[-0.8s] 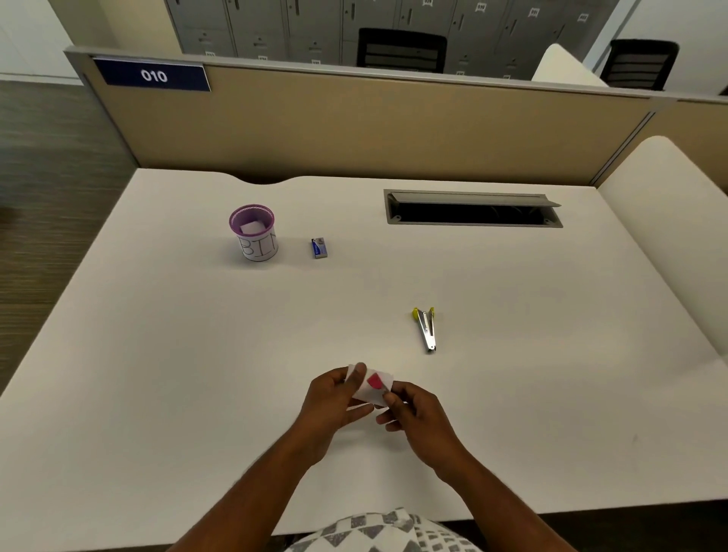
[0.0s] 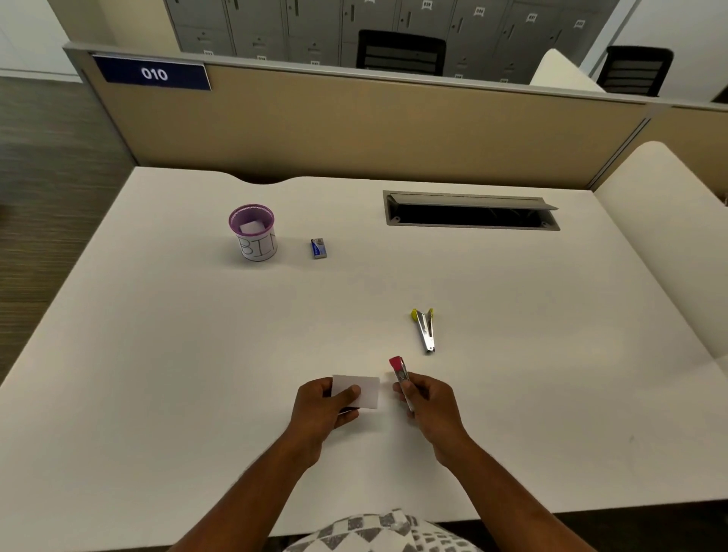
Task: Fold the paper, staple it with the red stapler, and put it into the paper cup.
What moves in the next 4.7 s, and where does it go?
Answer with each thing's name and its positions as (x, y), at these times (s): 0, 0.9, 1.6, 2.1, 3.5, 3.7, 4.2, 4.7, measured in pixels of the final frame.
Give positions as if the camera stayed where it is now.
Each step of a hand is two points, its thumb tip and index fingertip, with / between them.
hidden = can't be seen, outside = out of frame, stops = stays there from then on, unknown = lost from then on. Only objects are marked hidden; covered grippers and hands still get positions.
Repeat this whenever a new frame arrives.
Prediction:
folded white paper: (356, 392) (346, 385) (387, 358) (402, 354) (386, 345) (379, 344) (350, 324) (293, 254)
red stapler: (404, 382) (398, 326) stops
left hand: (354, 390)/(349, 382) (341, 390)/(343, 382) (372, 354)/(370, 337) (387, 347)/(375, 325) (365, 332)/(374, 338) (358, 331)/(367, 337) (313, 320)/(320, 322) (282, 317)/(264, 289)
right hand: (404, 381)/(397, 378) (395, 328)/(407, 324) (389, 365)/(389, 359) (405, 351)/(403, 351) (395, 347)/(387, 344) (395, 348)/(390, 342) (375, 323)/(371, 320) (313, 252)/(312, 254)

